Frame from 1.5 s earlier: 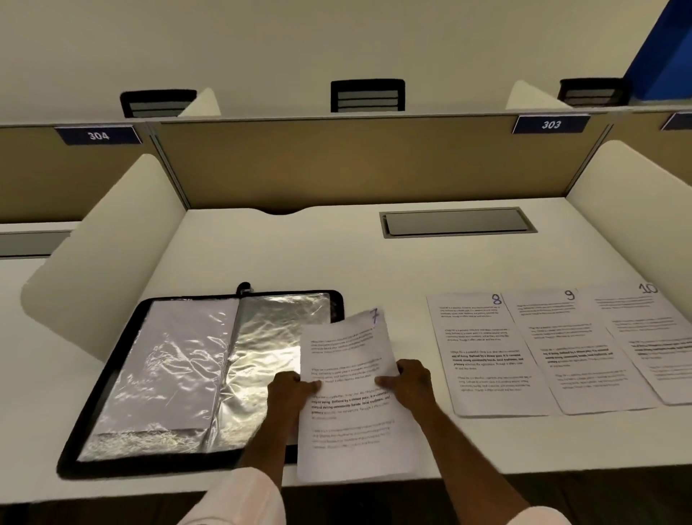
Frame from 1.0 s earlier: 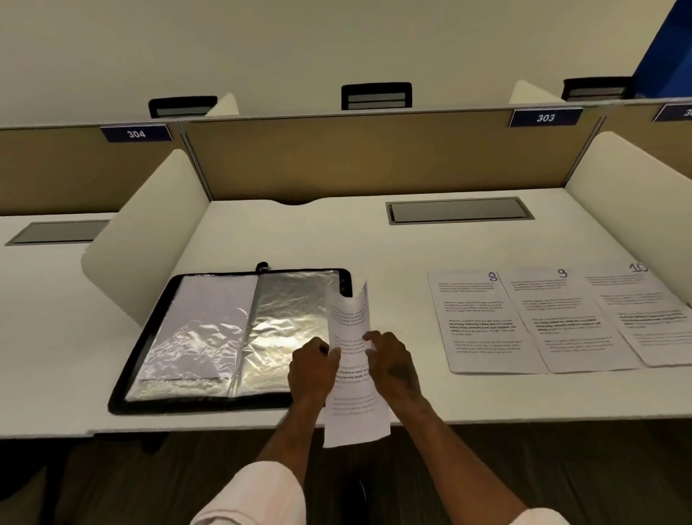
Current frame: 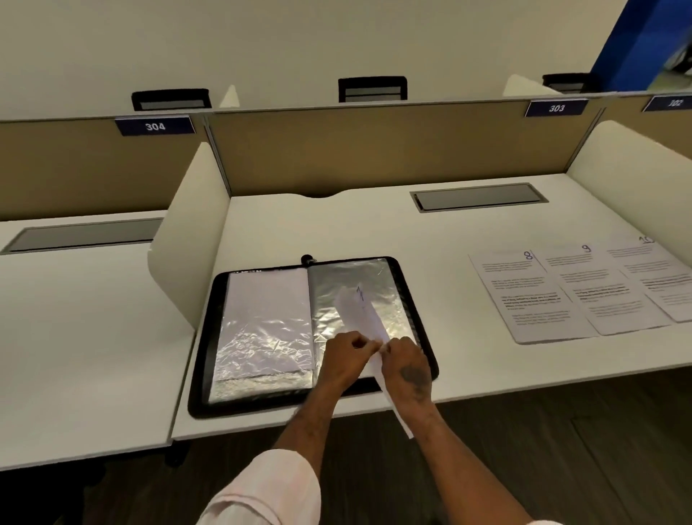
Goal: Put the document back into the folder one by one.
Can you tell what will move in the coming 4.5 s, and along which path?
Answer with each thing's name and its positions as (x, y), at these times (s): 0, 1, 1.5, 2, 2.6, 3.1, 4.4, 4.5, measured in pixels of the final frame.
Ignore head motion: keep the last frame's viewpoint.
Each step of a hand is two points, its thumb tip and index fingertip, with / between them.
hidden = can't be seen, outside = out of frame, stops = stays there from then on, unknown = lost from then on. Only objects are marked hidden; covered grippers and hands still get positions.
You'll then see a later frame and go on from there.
printed sheet numbered 7: (375, 352) (406, 363) (390, 383) (381, 390) (401, 398) (376, 424) (369, 391) (369, 385)
left hand: (379, 341)/(373, 351) (353, 362)/(346, 365) (349, 369)/(355, 368) (340, 357)/(347, 359) (345, 354)/(345, 364) (347, 357)/(344, 359) (344, 366)/(342, 370) (345, 366)/(344, 369)
right hand: (381, 344)/(387, 347) (410, 353)/(416, 340) (384, 386)/(383, 354) (388, 439)/(378, 404) (399, 451)/(394, 423) (346, 410)/(370, 385) (401, 431)/(400, 416) (400, 422)/(400, 409)

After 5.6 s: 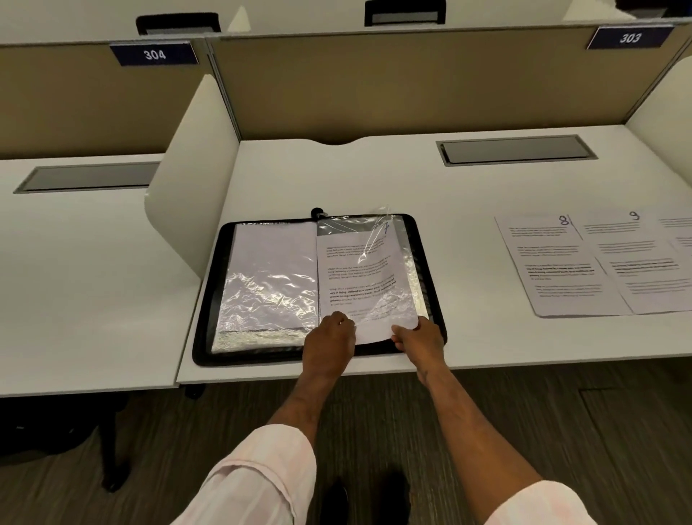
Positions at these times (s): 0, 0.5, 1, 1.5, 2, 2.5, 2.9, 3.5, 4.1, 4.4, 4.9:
printed sheet numbered 7: (365, 284) (364, 277) (364, 266) (348, 238) (275, 270) (271, 276) stops
printed sheet numbered 8: (557, 263) (557, 263) (557, 263) (557, 263) (557, 263) (557, 263) (557, 263) (557, 263) (557, 263) (553, 266) (532, 267)
clear plastic folder sleeve: (365, 276) (364, 274) (364, 271) (348, 244) (275, 275) (270, 283) stops
left hand: (348, 334)/(346, 336) (357, 333)/(354, 330) (361, 321)/(357, 317) (359, 313)/(340, 271) (225, 323)/(230, 300) (226, 357)/(227, 339) (304, 283)/(282, 243) (518, 261)/(493, 218) (585, 255)/(535, 226) (579, 259)/(535, 242) (535, 272)/(513, 247)
right hand: (396, 327)/(398, 323) (394, 312)/(408, 306) (392, 316)/(410, 302) (351, 298)/(361, 249) (285, 338)/(297, 299) (292, 362)/(307, 321) (340, 294)/(364, 255) (580, 292)/(577, 255) (615, 275)/(603, 253) (574, 271)/(572, 266) (543, 276)/(546, 278)

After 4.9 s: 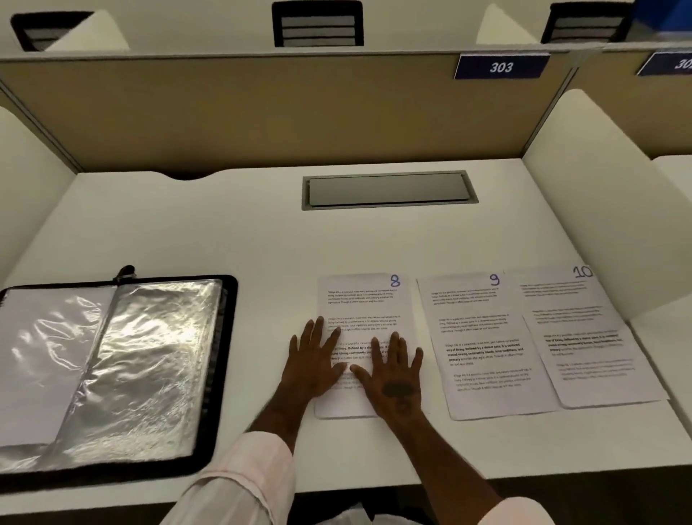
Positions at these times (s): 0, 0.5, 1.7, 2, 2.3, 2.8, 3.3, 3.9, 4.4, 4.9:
printed sheet numbered 8: (367, 343) (364, 344) (348, 348) (305, 342) (248, 363) (179, 403) (151, 437) (87, 449) (121, 439) (145, 436)
left hand: (348, 361)/(334, 324) (355, 342)/(314, 339) (301, 349)/(302, 364) (249, 345)/(255, 351) (188, 365)/(185, 375) (128, 402)/(118, 415) (129, 461)/(116, 461) (28, 438)/(85, 435) (82, 449)/(89, 422) (85, 448)/(97, 448)
right hand: (356, 367)/(378, 360) (384, 340)/(416, 330) (387, 335)/(401, 350) (337, 344)/(341, 342) (270, 360)/(275, 368) (172, 406)/(185, 359) (109, 431)/(123, 449) (22, 444)/(37, 463) (72, 449)/(81, 466) (92, 447)/(121, 422)

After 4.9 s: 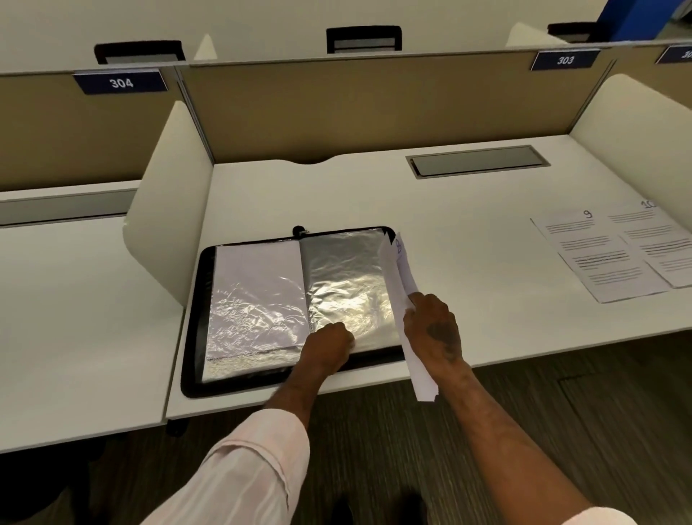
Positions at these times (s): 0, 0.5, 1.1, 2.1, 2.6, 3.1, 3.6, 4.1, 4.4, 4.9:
printed sheet numbered 8: (409, 316) (419, 324) (372, 355) (378, 393) (366, 376) (368, 360) (363, 337) (360, 320) (357, 310) (357, 306)
left hand: (348, 340)/(349, 344) (346, 335)/(345, 336) (345, 337)/(340, 331) (344, 333)/(343, 337) (351, 335)/(347, 339) (333, 356)/(331, 356) (333, 366)/(331, 361) (325, 369)/(333, 337) (331, 365)/(337, 335) (337, 357)/(339, 334)
right hand: (410, 303)/(413, 293) (421, 313)/(422, 295) (385, 397)/(378, 376) (355, 375)/(361, 355) (395, 349)/(392, 348) (393, 373)/(407, 362) (396, 369)/(395, 362) (394, 365)/(394, 357) (392, 345)/(393, 342) (393, 343)/(413, 324)

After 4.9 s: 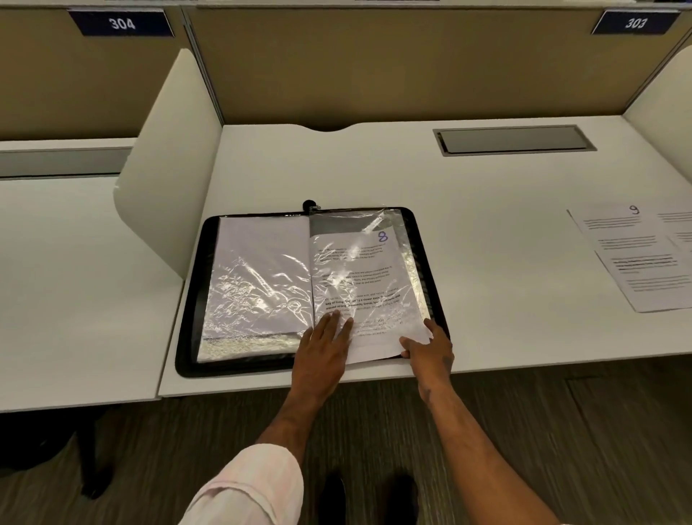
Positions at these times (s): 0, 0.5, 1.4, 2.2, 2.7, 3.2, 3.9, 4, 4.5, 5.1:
printed sheet numbered 8: (367, 293) (366, 292) (364, 279) (362, 267) (286, 246) (258, 279) stops
clear plastic folder sleeve: (363, 274) (363, 274) (364, 273) (363, 272) (287, 251) (258, 285) stops
left hand: (341, 347)/(345, 322) (349, 340)/(349, 322) (359, 345)/(351, 326) (364, 340)/(363, 301) (270, 310)/(239, 272) (249, 344)/(220, 312) (327, 291)/(301, 249) (358, 281)/(332, 236) (574, 261)/(539, 215) (664, 245)/(628, 208)
right hand: (403, 338)/(426, 319) (401, 327)/(410, 325) (405, 316)/(419, 314) (402, 316)/(414, 299) (284, 311)/(291, 291) (287, 373)/(306, 324) (357, 295)/(377, 264) (387, 284)/(404, 250) (600, 270)/(604, 255) outside

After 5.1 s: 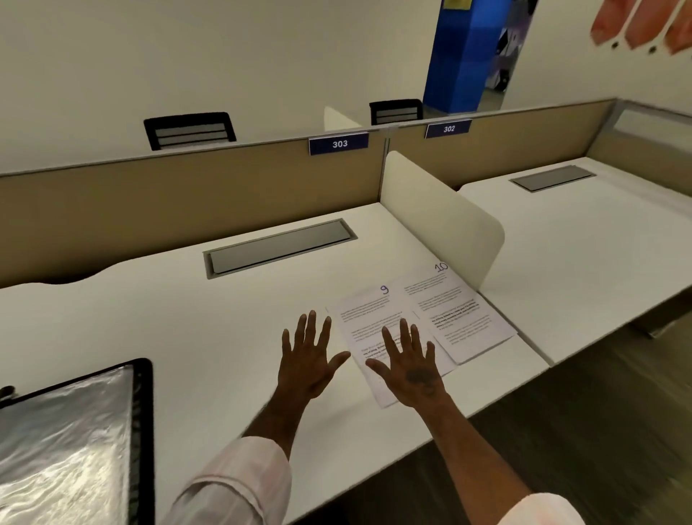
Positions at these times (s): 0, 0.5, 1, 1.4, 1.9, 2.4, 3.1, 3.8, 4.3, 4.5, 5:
printed sheet numbered 9: (384, 341) (380, 341) (377, 349) (369, 351) (372, 352) (368, 350) (308, 364) (236, 438) (153, 501) (106, 523) outside
left hand: (346, 351)/(324, 315) (383, 339)/(364, 315) (382, 351)/(357, 339) (370, 344)/(333, 343) (373, 345)/(338, 354) (357, 347)/(336, 342) (265, 370)/(263, 372) (179, 462)/(175, 470) outside outside outside
right hand: (373, 360)/(389, 325) (391, 339)/(404, 331) (387, 360)/(393, 349) (390, 349)/(400, 347) (395, 341)/(405, 322) (394, 340)/(402, 325) (341, 345)/(346, 353) (273, 421)/(282, 433) (188, 480)/(196, 500) (129, 499)/(142, 486) outside

